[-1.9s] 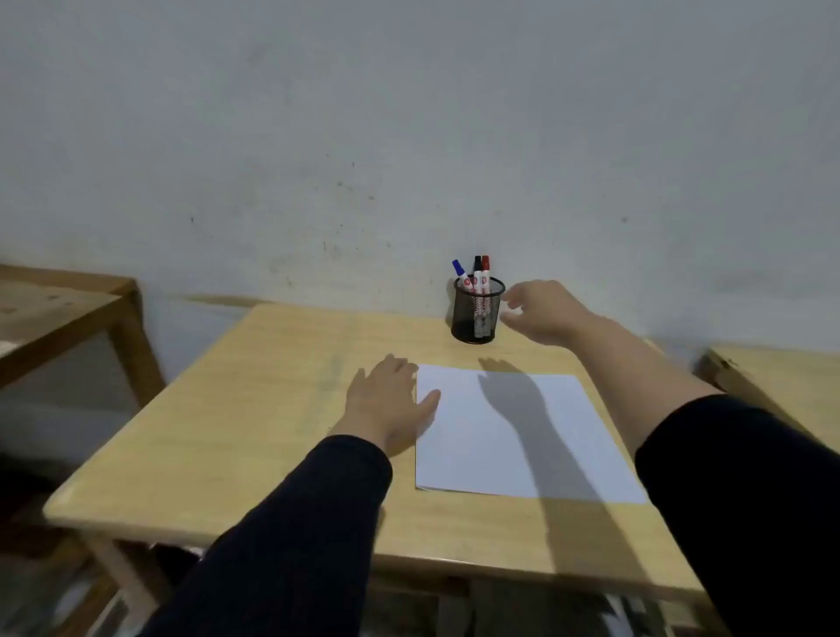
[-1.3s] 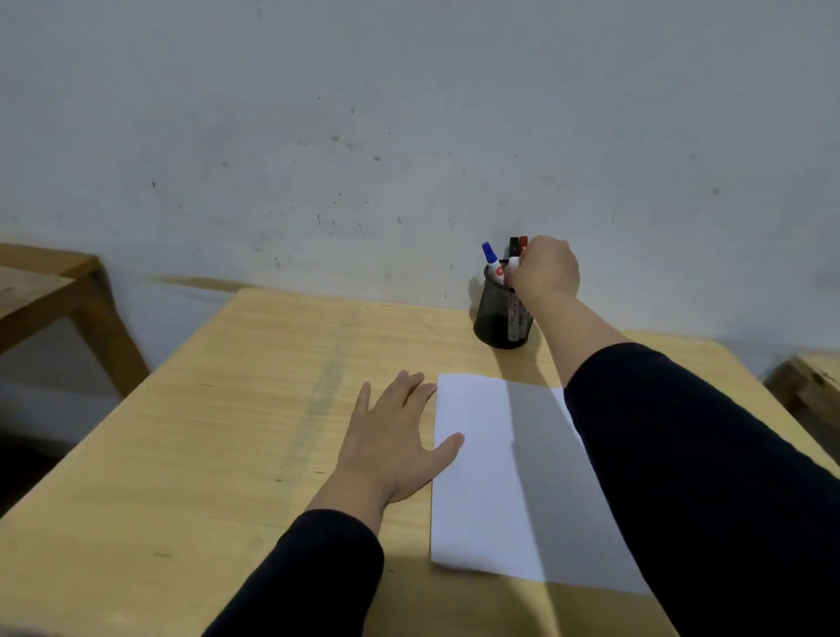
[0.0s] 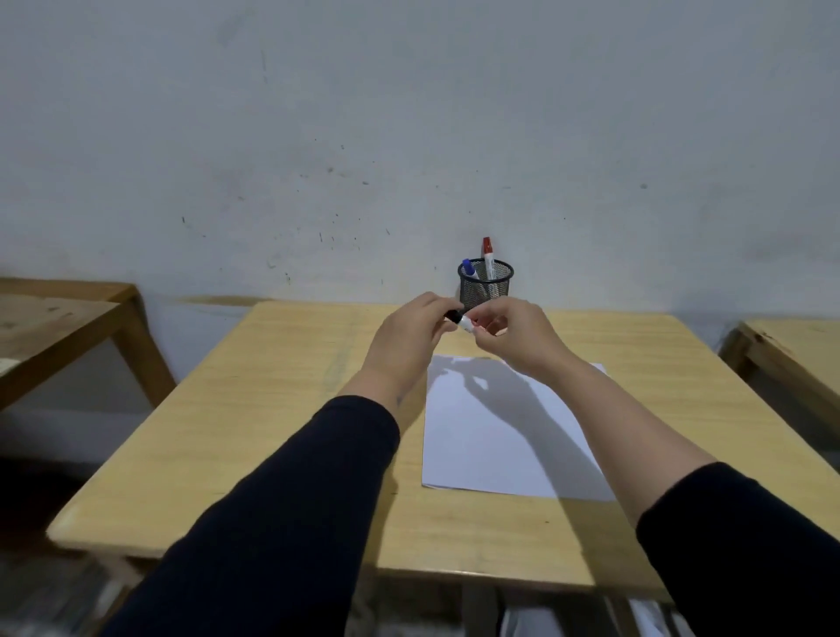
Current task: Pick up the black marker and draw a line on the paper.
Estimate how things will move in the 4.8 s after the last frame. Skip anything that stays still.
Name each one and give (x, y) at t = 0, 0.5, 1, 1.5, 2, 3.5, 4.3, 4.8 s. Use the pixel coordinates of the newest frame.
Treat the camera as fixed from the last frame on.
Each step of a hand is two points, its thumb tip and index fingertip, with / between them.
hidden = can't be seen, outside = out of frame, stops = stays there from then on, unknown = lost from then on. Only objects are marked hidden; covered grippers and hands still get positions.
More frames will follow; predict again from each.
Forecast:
black marker: (469, 324) (503, 317) (497, 308) (472, 320) (472, 324) (527, 293) (514, 297) (514, 224)
black marker cap: (454, 317) (449, 322) (414, 354) (424, 365) (424, 365) (453, 300) (455, 299) (503, 187)
left hand: (452, 321)/(459, 305) (449, 325)/(461, 320) (416, 357)/(419, 354) (436, 370)/(421, 346) (437, 373)/(423, 347) (451, 304)/(456, 296) (452, 303)/(458, 296) (486, 261)/(445, 235)
right hand: (473, 329)/(464, 324) (478, 306)/(469, 322) (474, 307)/(469, 321) (443, 321)/(438, 326) (447, 325)/(448, 344) (495, 296)/(494, 290) (492, 296)/(512, 283) (511, 216)/(512, 216)

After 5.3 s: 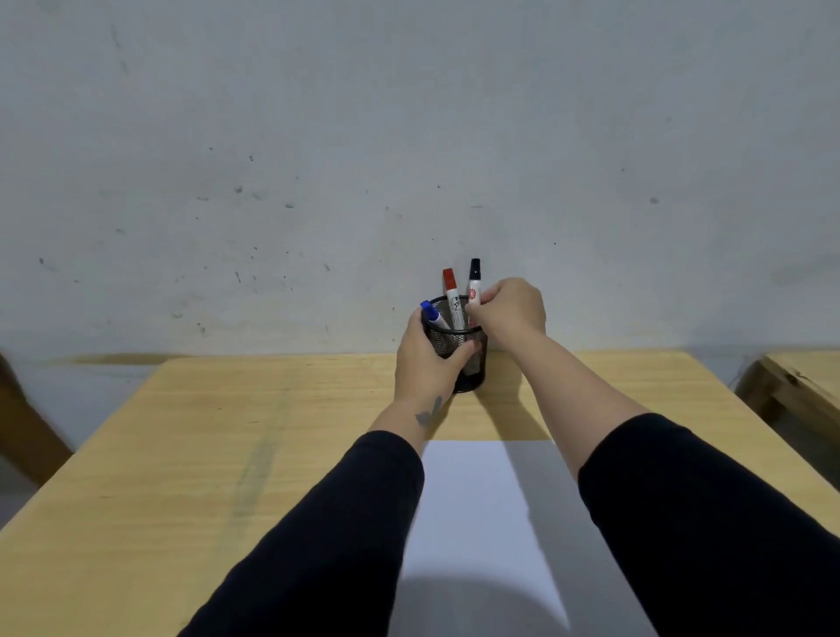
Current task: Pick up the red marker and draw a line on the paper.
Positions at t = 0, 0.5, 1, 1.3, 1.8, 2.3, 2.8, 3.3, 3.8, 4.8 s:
black marker: (474, 297) (473, 314) (473, 331) stops
red marker: (455, 310) (450, 299) (465, 237) (478, 318) (445, 385) (500, 402) (523, 378) (482, 404) (450, 400) (475, 388)
red marker cap: (449, 278) (446, 278) (465, 177) (444, 261) (398, 370) (419, 408) (369, 436) (376, 462) (365, 471) (358, 468)
left hand: (478, 344)/(443, 321) (472, 345)/(445, 319) (465, 332)/(412, 288) (423, 269)/(431, 216) (394, 361)/(400, 354) (408, 399)/(423, 394) (375, 433)/(372, 422) (399, 466)/(390, 431) (407, 483)/(371, 431) (346, 477)/(361, 449)
right hand: (471, 299)/(472, 316) (455, 294)/(459, 297) (463, 197)/(463, 185) (456, 278)/(453, 258) (458, 390)/(461, 390) (476, 374)/(448, 411) (490, 369)/(477, 380) (436, 403)/(429, 404) (412, 399)/(415, 423) (436, 397)/(424, 409)

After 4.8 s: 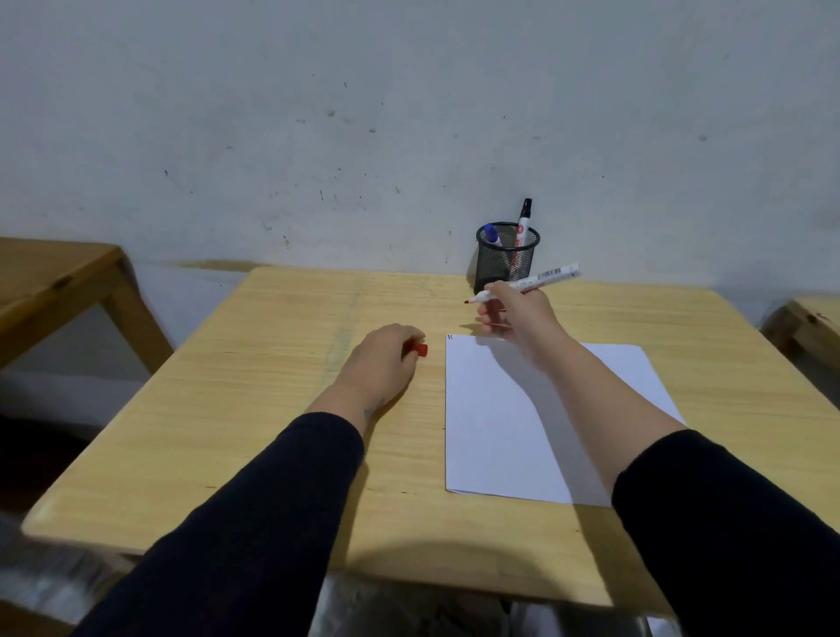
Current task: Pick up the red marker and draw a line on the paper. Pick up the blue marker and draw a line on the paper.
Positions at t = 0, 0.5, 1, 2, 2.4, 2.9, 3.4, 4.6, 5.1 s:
red marker: (524, 285) (570, 233) (599, 226) (535, 240) (560, 159) (517, 240) stops
blue marker: (496, 244) (496, 244) (496, 244) (496, 244) (496, 244) (496, 244) (493, 232) (530, 219) (561, 275)
red marker cap: (420, 348) (467, 258) (504, 243) (509, 231) (584, 108) (523, 209) stops
blue marker cap: (491, 232) (491, 232) (491, 232) (491, 232) (491, 232) (491, 232) (484, 224) (485, 199) (492, 277)
left hand: (412, 352)/(422, 336) (456, 263)/(474, 256) (495, 248)/(512, 239) (503, 227)/(512, 218) (519, 254)/(466, 215) (522, 268)/(497, 239) (518, 268)/(500, 246) (500, 205)/(490, 196) (483, 275)/(496, 278)
right hand: (490, 294)/(479, 302) (522, 244)/(524, 235) (542, 236)/(547, 227) (521, 233)/(513, 225) (570, 131)/(573, 126) (513, 232)/(518, 228) (493, 238)/(488, 231) (554, 217)/(546, 242) (521, 262)/(510, 273)

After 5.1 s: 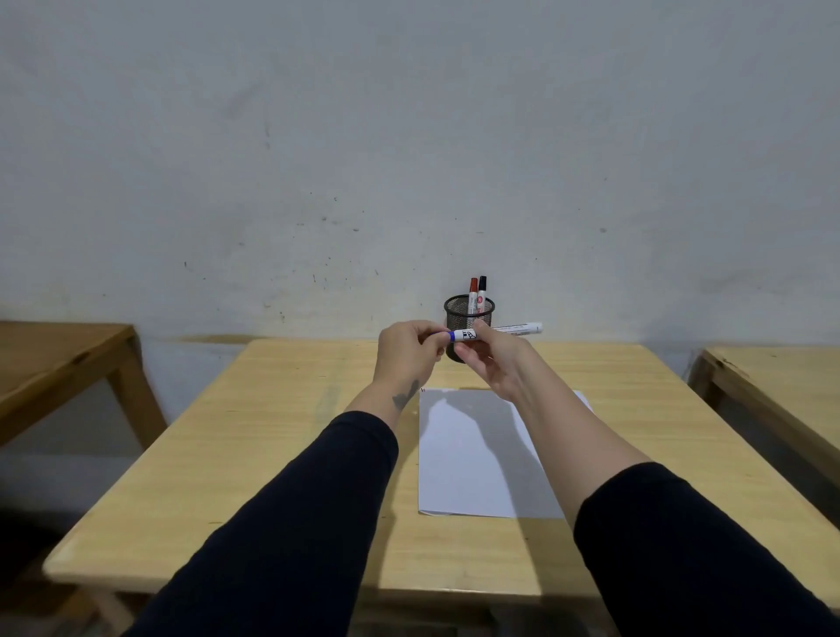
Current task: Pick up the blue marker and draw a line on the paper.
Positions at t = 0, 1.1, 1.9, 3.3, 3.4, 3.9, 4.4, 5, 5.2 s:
blue marker: (493, 331) (465, 355) (457, 356) (516, 296) (517, 294) (516, 308) (467, 317) (477, 258) (465, 289)
blue marker cap: (448, 336) (413, 399) (413, 399) (426, 310) (433, 309) (455, 318) (444, 309) (485, 218) (467, 259)
left hand: (442, 335)/(452, 337) (432, 408)/(405, 379) (432, 410)/(403, 379) (429, 314)/(432, 305) (437, 313)/(439, 305) (458, 322)/(462, 318) (448, 310)/(453, 310) (473, 324)/(439, 294) (479, 334)/(446, 299)
right hand: (470, 324)/(462, 333) (435, 359)/(435, 364) (434, 362)/(435, 384) (483, 300)/(479, 302) (486, 299)/(482, 300) (482, 314)/(476, 313) (469, 313)/(484, 280) (482, 234)/(485, 229) (467, 270)/(468, 268)

